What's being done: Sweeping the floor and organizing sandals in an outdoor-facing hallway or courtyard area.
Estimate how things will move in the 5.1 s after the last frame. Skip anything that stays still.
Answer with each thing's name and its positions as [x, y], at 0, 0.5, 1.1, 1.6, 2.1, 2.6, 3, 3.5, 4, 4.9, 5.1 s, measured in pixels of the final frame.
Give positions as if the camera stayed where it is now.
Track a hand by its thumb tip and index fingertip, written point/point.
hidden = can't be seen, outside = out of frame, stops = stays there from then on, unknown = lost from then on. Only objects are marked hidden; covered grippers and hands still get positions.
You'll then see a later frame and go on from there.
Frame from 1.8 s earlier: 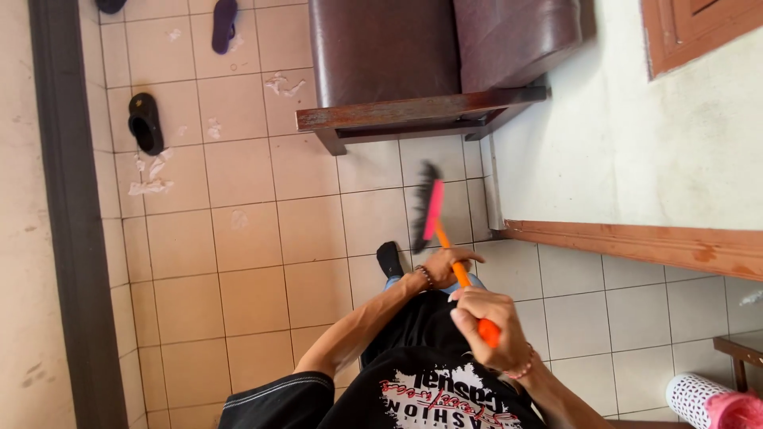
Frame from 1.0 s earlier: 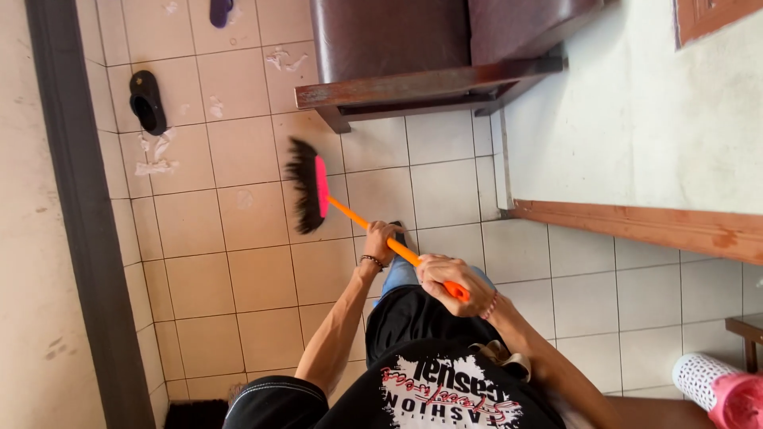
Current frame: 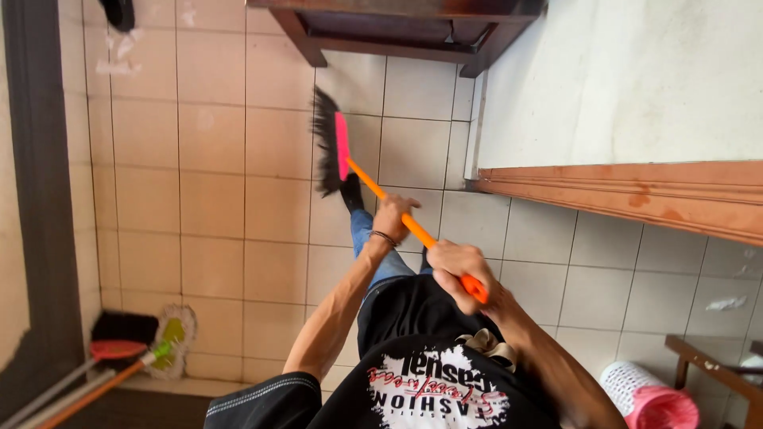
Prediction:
broom with orange handle and pink head: [372, 186] [573, 316] [419, 263] [435, 213] [346, 167] [387, 112] [331, 72] [294, 113] [306, 287] [229, 284] [259, 312]
left hand: [409, 215]/[416, 211] [572, 361]/[582, 363] [448, 278]/[454, 271] [449, 234]/[457, 227] [405, 201]/[409, 193] [415, 140]/[420, 134] [395, 109]/[403, 90] [357, 121]/[359, 107] [352, 237]/[346, 222] [293, 217]/[279, 214] [293, 256]/[287, 253]
right hand: [440, 273]/[454, 278] [551, 357]/[566, 378] [517, 393]/[532, 390] [405, 299]/[426, 303] [406, 249]/[420, 264] [387, 150]/[412, 155] [427, 54]/[445, 81] [333, 111]/[354, 121] [289, 231]/[313, 221] [219, 282]/[243, 251] [246, 279]/[254, 261]

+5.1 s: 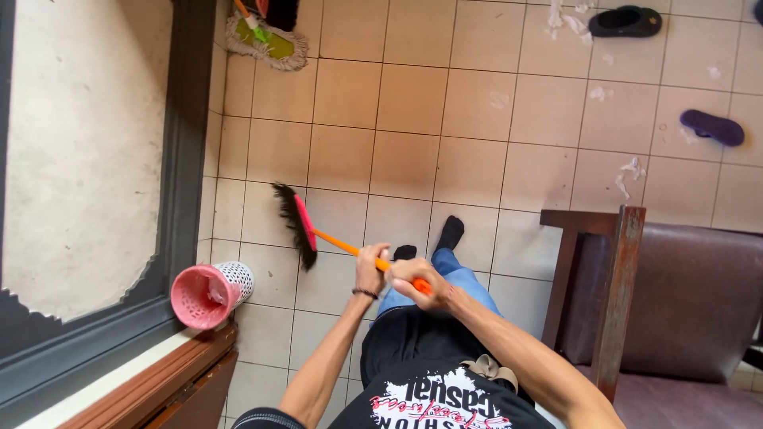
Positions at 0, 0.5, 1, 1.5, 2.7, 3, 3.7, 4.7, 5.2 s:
broom with orange handle and pink head: [342, 245] [532, 183] [457, 171] [537, 131] [525, 66] [425, 43] [552, 4] outside outside
left hand: [384, 253]/[388, 247] [507, 215]/[523, 214] [478, 220]/[487, 207] [524, 178]/[534, 172] [500, 129]/[516, 122] [457, 116]/[467, 101] [531, 80]/[548, 72] [570, 54]/[588, 47] outside
right hand: [395, 283]/[410, 287] [448, 227]/[462, 236] [504, 245]/[530, 244] [498, 162]/[507, 177] [438, 98]/[456, 110] [440, 82]/[472, 91] [498, 36]/[514, 45] outside outside

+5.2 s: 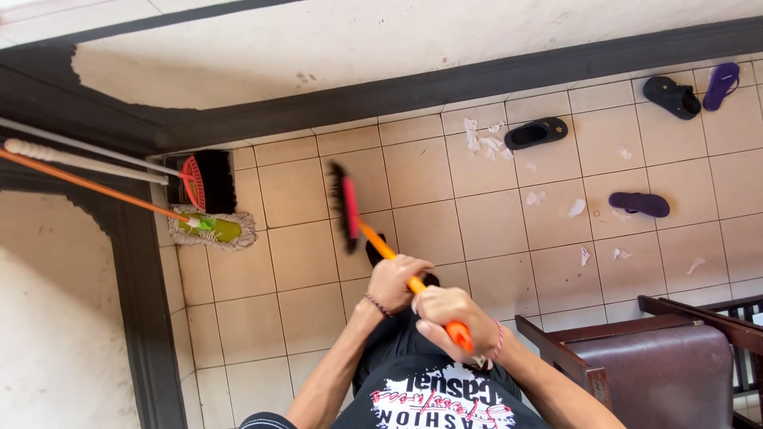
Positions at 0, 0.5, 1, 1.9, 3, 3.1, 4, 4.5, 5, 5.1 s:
broom with orange handle and pink head: [380, 245] [438, 192] [382, 200] [413, 185] [560, 101] [519, 110] [565, 99] [458, 133] [536, 132] [521, 135]
left hand: [423, 279]/[428, 269] [445, 239]/[453, 234] [412, 261]/[422, 245] [423, 244]/[437, 235] [551, 170]/[571, 153] [536, 174]/[544, 163] [536, 180]/[562, 171] [467, 192]/[482, 185] [507, 193]/[528, 189] [508, 202]/[518, 198]
right hand: [422, 323]/[441, 329] [402, 242]/[415, 251] [381, 273]/[404, 283] [381, 263]/[405, 271] [561, 167]/[591, 173] [562, 191]/[590, 190] [513, 153]/[536, 160] [500, 143]/[494, 158] [478, 176]/[500, 189] [495, 190]/[520, 203]

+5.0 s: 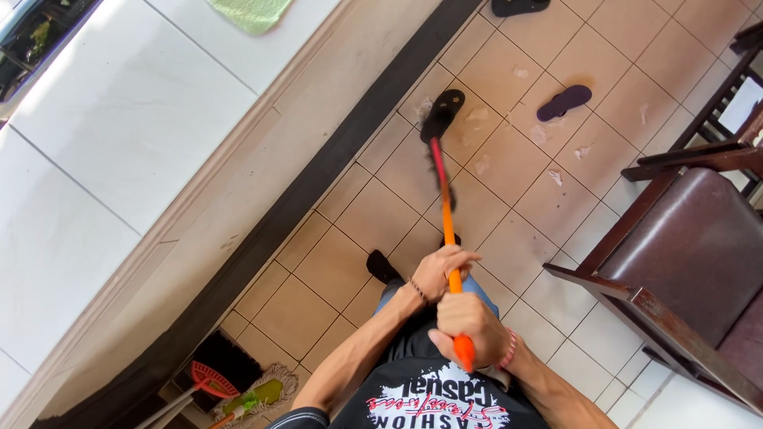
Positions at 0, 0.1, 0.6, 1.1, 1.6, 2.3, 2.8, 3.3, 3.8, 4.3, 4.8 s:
broom with orange handle and pink head: [448, 226] [433, 240] [472, 217] [475, 229] [498, 199] [437, 207] [352, 269] [301, 276] [297, 247] [285, 269] [281, 305]
left hand: [464, 274]/[477, 259] [471, 281]/[476, 272] [519, 256]/[530, 244] [576, 262]/[589, 246] [562, 216]/[576, 207] [491, 153]/[493, 150] [366, 232]/[370, 224] [259, 249]/[268, 247] [255, 221]/[255, 226] [277, 236]/[258, 268] [447, 165]/[433, 170]
right hand: [435, 335]/[460, 336] [457, 345]/[485, 344] [517, 286]/[537, 289] [626, 314]/[652, 310] [568, 241]/[584, 244] [586, 160]/[557, 129] [576, 157]/[548, 153] [511, 215]/[488, 206] [516, 215]/[495, 205] [537, 194]/[516, 182] [598, 109]/[582, 102]

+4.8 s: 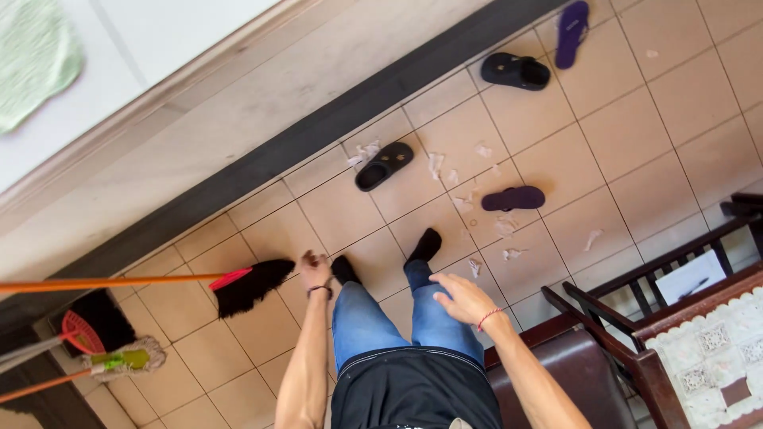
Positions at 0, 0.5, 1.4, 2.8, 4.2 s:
black clog with charms: [384, 166] [384, 166] [384, 166] [429, 171] [310, 261]
black clog with charms: [515, 72] [515, 72] [515, 72] [505, 169] [336, 231]
left hand: [323, 253]/[311, 250] [390, 213]/[385, 208] [401, 175]/[395, 174] [419, 175]/[422, 184] [311, 280]/[317, 280]
right hand: [436, 297]/[432, 278] [491, 217]/[488, 211] [507, 126]/[508, 123] [514, 183]/[508, 186] [349, 239]/[350, 241]

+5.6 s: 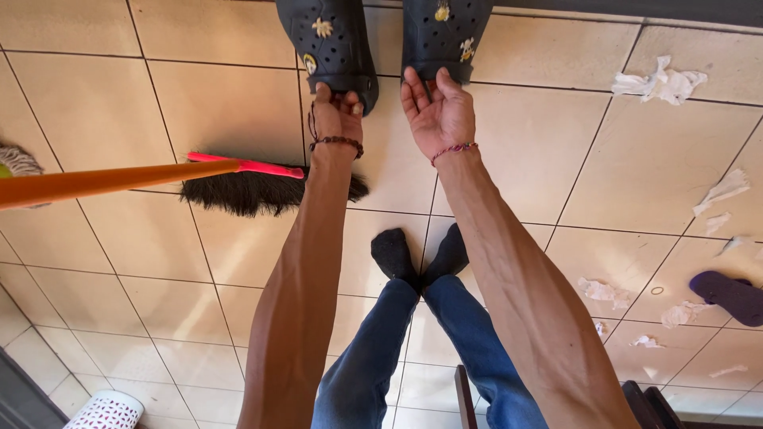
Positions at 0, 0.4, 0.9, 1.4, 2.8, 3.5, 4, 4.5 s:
black clog with charms: [329, 42] [338, 32] [336, 22] outside stops
black clog with charms: [445, 33] [439, 27] [436, 25] outside stops
dark purple flip-flop: [730, 297] [730, 297] [730, 297] [730, 297] [730, 297] [730, 297] [730, 297] outside
left hand: [318, 82]/[335, 85] [322, 50]/[340, 57] [319, 41]/[339, 47] [303, 71]/[330, 64] outside outside outside outside
right hand: [443, 67]/[434, 68] [435, 45]/[426, 43] [434, 45]/[422, 39] [435, 87]/[414, 76] outside outside outside outside

